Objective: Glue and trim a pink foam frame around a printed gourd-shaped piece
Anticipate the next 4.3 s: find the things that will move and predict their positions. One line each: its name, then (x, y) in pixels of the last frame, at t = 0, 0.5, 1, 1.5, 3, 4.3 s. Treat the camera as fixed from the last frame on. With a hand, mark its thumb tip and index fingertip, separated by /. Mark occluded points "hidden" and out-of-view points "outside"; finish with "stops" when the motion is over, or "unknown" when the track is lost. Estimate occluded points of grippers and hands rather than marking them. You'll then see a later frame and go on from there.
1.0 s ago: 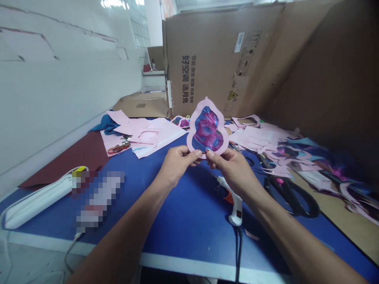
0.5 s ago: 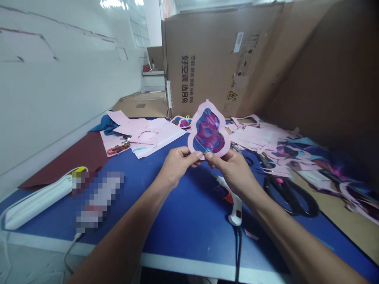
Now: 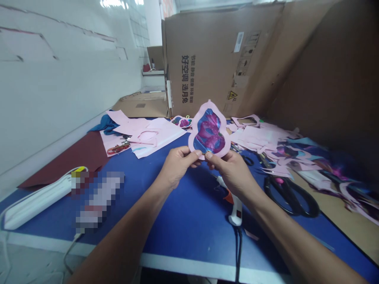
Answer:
pink-framed printed gourd-shaped piece: (209, 131) (208, 130) (205, 131) (203, 132) (201, 136) (200, 146)
left hand: (206, 152)/(203, 156) (204, 149)/(201, 154) (200, 146)/(200, 153) (199, 146)/(199, 153) (205, 150)/(203, 152) (185, 138)/(183, 137)
right hand: (205, 153)/(209, 161) (207, 151)/(207, 158) (205, 152)/(205, 158) (219, 142)/(216, 149) (209, 153)/(211, 149) (215, 149)/(218, 151)

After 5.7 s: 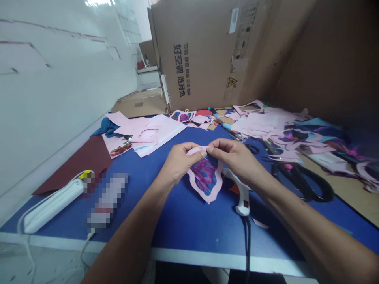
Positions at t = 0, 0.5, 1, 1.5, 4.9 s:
left hand: (212, 152)/(204, 153) (211, 150)/(204, 153) (203, 142)/(201, 148) (203, 144)/(198, 150) unknown

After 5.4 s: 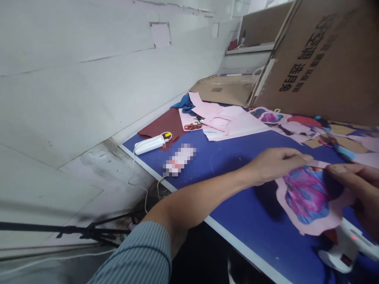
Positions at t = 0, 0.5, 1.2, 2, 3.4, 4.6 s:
pink-framed printed gourd-shaped piece: (309, 195) (303, 192) (304, 188) (309, 190) (310, 188) (305, 189)
left hand: (321, 161)/(310, 161) (313, 157)/(305, 166) (306, 152)/(296, 160) (312, 147)/(296, 159) (312, 153)/(292, 159) (319, 150)/(285, 159)

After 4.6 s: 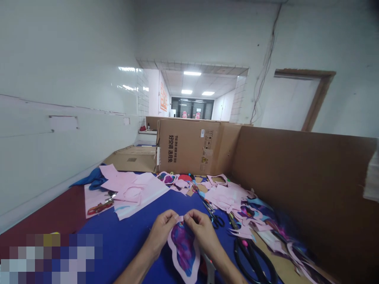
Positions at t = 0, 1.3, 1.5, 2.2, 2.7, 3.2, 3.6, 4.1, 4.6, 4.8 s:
pink-framed printed gourd-shaped piece: (185, 247) (183, 250) (183, 249) (181, 251) (182, 249) (182, 251) (179, 255) stops
left hand: (181, 214)/(175, 223) (181, 215)/(176, 223) (182, 216)/(177, 224) (182, 216)/(177, 225) (182, 216)/(178, 224) (182, 217)/(178, 225) stops

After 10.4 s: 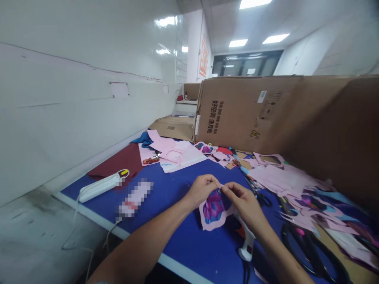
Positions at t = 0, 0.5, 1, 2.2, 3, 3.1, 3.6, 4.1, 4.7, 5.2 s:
pink-framed printed gourd-shaped piece: (215, 207) (215, 208) (215, 210) (215, 209) (216, 207) (216, 206) (218, 201) (219, 199) (218, 199) (216, 194)
left hand: (222, 185)/(219, 188) (222, 186)/(220, 188) (221, 188)/(220, 189) (223, 188)/(221, 189) (223, 184)/(219, 186) (223, 183)/(219, 186) (223, 179)/(216, 183) (221, 177)/(214, 183) (222, 176)/(215, 182) (218, 172)/(211, 177)
right hand: (221, 186)/(223, 194) (221, 187)/(222, 194) (222, 188)/(223, 195) (222, 188)/(224, 195) (225, 185)/(226, 192) (225, 184)/(226, 191) (229, 180)/(229, 188) (231, 179)/(231, 187) (230, 179)/(230, 188) (228, 180)/(227, 188)

